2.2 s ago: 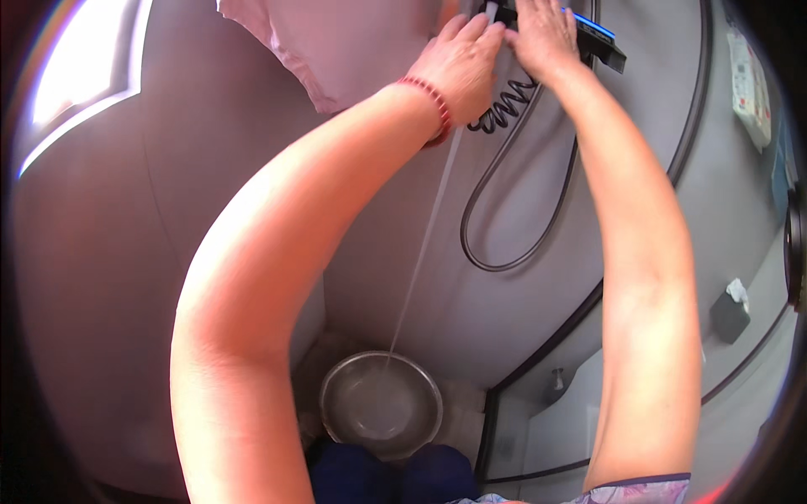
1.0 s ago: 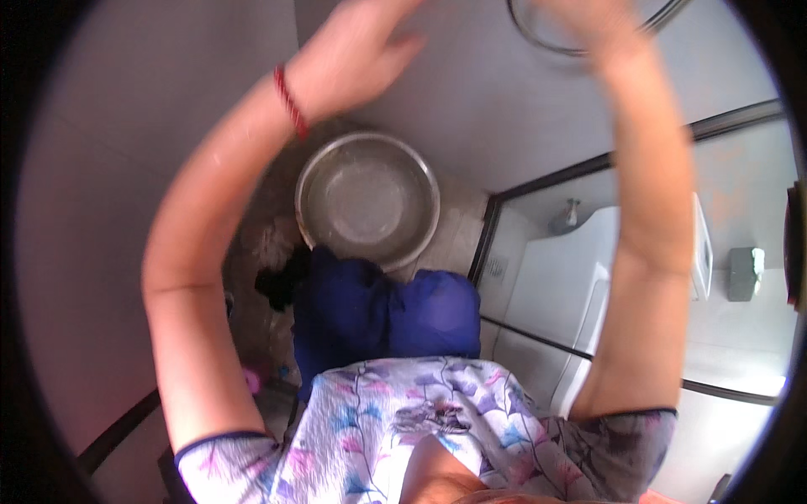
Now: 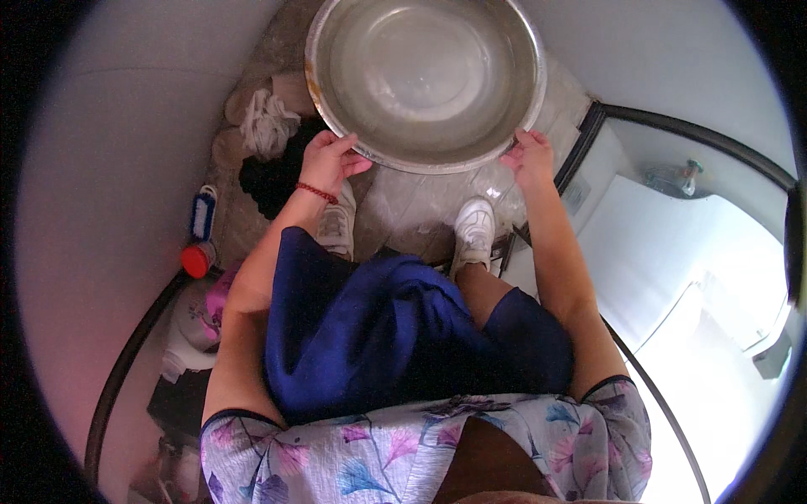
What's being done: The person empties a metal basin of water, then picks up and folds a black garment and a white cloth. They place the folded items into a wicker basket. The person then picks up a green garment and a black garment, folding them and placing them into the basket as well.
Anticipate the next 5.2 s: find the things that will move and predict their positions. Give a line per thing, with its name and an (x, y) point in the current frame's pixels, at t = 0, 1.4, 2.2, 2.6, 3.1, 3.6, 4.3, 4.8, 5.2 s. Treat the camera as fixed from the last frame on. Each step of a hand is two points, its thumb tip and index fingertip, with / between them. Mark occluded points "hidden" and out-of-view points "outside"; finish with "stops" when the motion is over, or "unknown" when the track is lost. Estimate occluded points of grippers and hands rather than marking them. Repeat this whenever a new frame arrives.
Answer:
round stainless steel basin: (425, 66) (423, 110) (430, 104) (435, 102) (446, 96) (463, 88) (466, 80) (472, 93) (487, 110)
left hand: (353, 133)/(350, 137) (333, 140)/(339, 135) (337, 115)/(347, 110) (341, 109)/(351, 104) (352, 83)/(361, 85) (379, 45)/(381, 53) outside (328, 46)/(328, 42) (348, 78)/(338, 77)
right hand: (520, 128)/(521, 130) (518, 174)/(507, 166) (522, 169)/(512, 162) (526, 167)/(515, 160) (534, 161)/(527, 155) (539, 157)/(539, 159) (514, 158)/(515, 168) (539, 156)/(539, 162) (552, 163)/(558, 171)

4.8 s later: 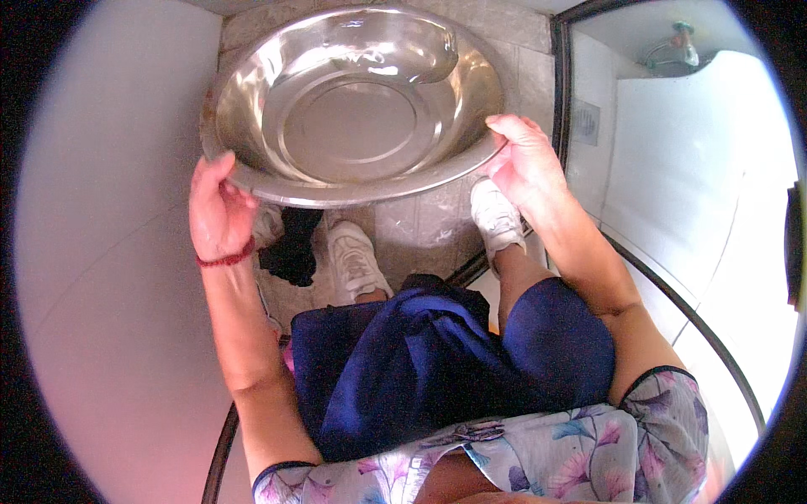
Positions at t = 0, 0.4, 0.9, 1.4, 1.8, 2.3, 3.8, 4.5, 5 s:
round stainless steel basin: (353, 108) (382, 111) (312, 108) (304, 82) (332, 102) (303, 101) (392, 107) (403, 111) (403, 111)
black shorts: (291, 248) (291, 248) (291, 248) (291, 248) (291, 248) (291, 248) (291, 248) (284, 243) (231, 215)
left hand: (224, 151)/(226, 146) (261, 161)/(253, 165) (187, 129)/(182, 149) outside/(223, 11) outside (262, 51)/(253, 88) (320, 234)/(319, 233) (283, 271)/(268, 268) (228, 289)/(171, 264)
right hand: (492, 114)/(498, 120) (513, 113)/(527, 117) (457, 129)/(459, 140) (403, 146)/(411, 157) (379, 188)/(394, 195) (410, 175)/(405, 191) (484, 109)/(481, 91) (325, 238)/(284, 215) (246, 259)/(223, 226)

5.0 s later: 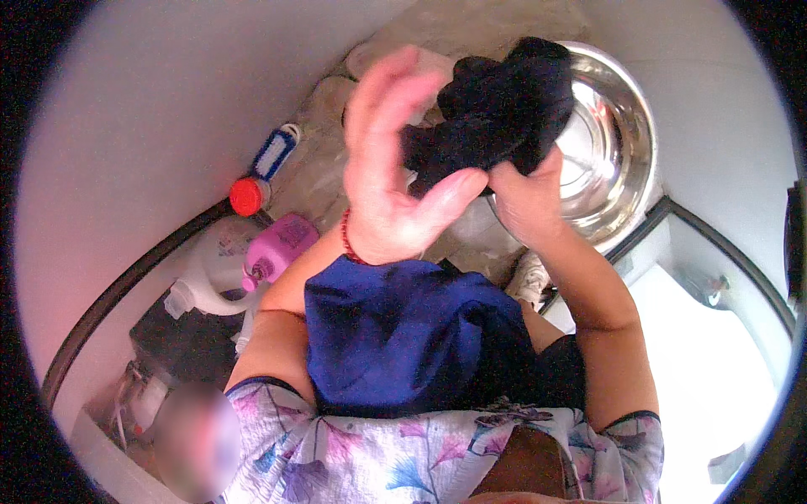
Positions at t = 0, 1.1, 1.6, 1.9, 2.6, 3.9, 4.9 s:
black shorts: (498, 113) hidden hidden hidden (625, 447) (475, 323) hidden

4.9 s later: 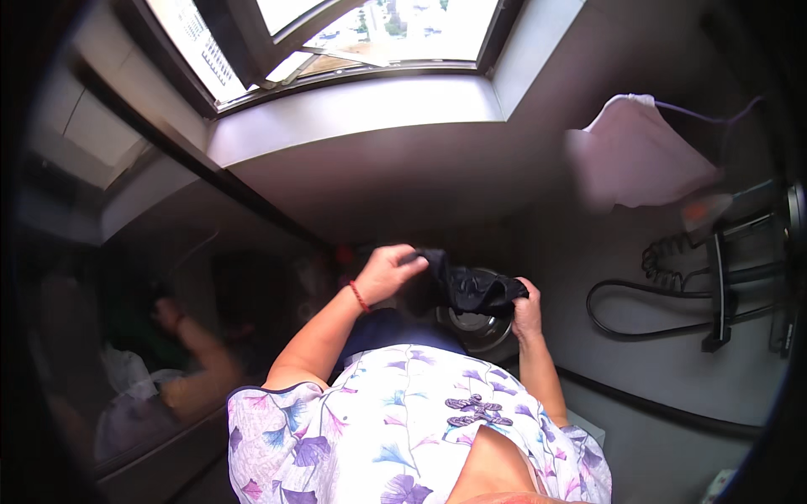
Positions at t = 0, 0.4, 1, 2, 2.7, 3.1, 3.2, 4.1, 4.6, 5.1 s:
black shorts: (467, 286) (392, 209) (381, 126) (350, 141) stops
crumpled white cloth: (432, 264) (432, 264) (432, 264) (432, 264) (430, 264) (434, 271) (436, 263) (438, 279) (466, 290) (491, 285)
left hand: (424, 263)/(419, 265) (279, 134)/(283, 144) (358, 121)/(351, 100) (420, 297)/(423, 295) (418, 267)/(420, 260) (418, 265)/(417, 263) (413, 257)/(412, 253) (417, 273)/(415, 276) (437, 291)/(440, 286) (466, 288)/(472, 287)
right hand: (508, 294)/(506, 284) (530, 200)/(525, 180) (407, 130)/(417, 97) (433, 299)/(429, 298) (423, 275)/(424, 274) (426, 270)/(426, 270) (426, 262)/(425, 262) (437, 287)/(426, 281) (465, 306)/(457, 293) (499, 301)/(490, 288)

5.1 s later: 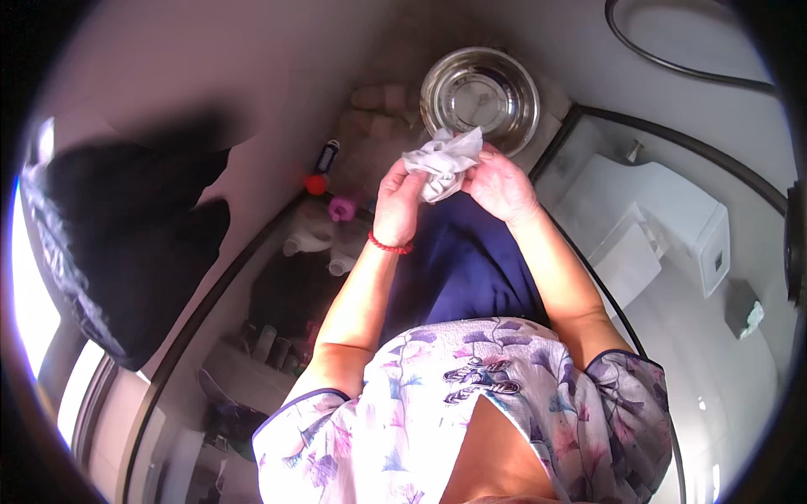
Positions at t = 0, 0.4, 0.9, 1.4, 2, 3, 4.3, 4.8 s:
crumpled white cloth: (443, 163) (426, 168) (412, 164) (410, 172) (391, 256) (280, 254) (366, 208) (380, 189)
left hand: (422, 168)/(432, 155) (385, 171)/(418, 167) (311, 235)/(342, 155) (332, 284)/(313, 212) (310, 322)/(319, 264) (224, 360)/(235, 351) (329, 291)/(324, 273) (370, 279)/(331, 239)
right hand: (487, 151)/(460, 137) (447, 167)/(434, 153) (444, 168)/(428, 155) (472, 158)/(444, 140) (361, 287)/(339, 282) (349, 180)/(327, 198) (334, 229)/(317, 245) (335, 200)/(328, 223)

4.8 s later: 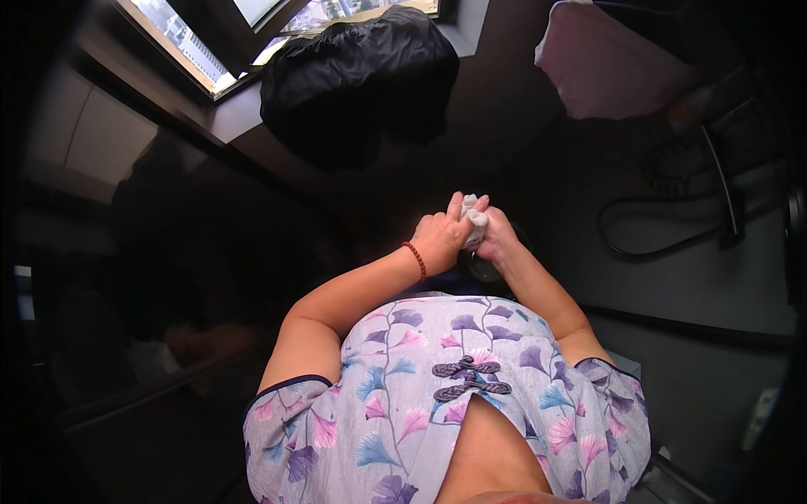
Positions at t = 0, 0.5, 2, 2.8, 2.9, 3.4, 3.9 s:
crumpled white cloth: (473, 220) (469, 191) hidden (387, 213) (382, 213) (373, 215) (358, 256)
left hand: (457, 242)/(481, 199) (474, 205)/(464, 203) (475, 214)/(472, 211) (381, 208)/(385, 209) (375, 209)/(379, 211) (366, 210)/(373, 214) (351, 250)/(357, 252)
right hand: (474, 198)/(462, 203) (480, 174)/(479, 185) (472, 189)/(469, 181) (390, 199)/(391, 192) (383, 208)/(383, 196) (379, 218)/(371, 201) (351, 245)/(356, 247)

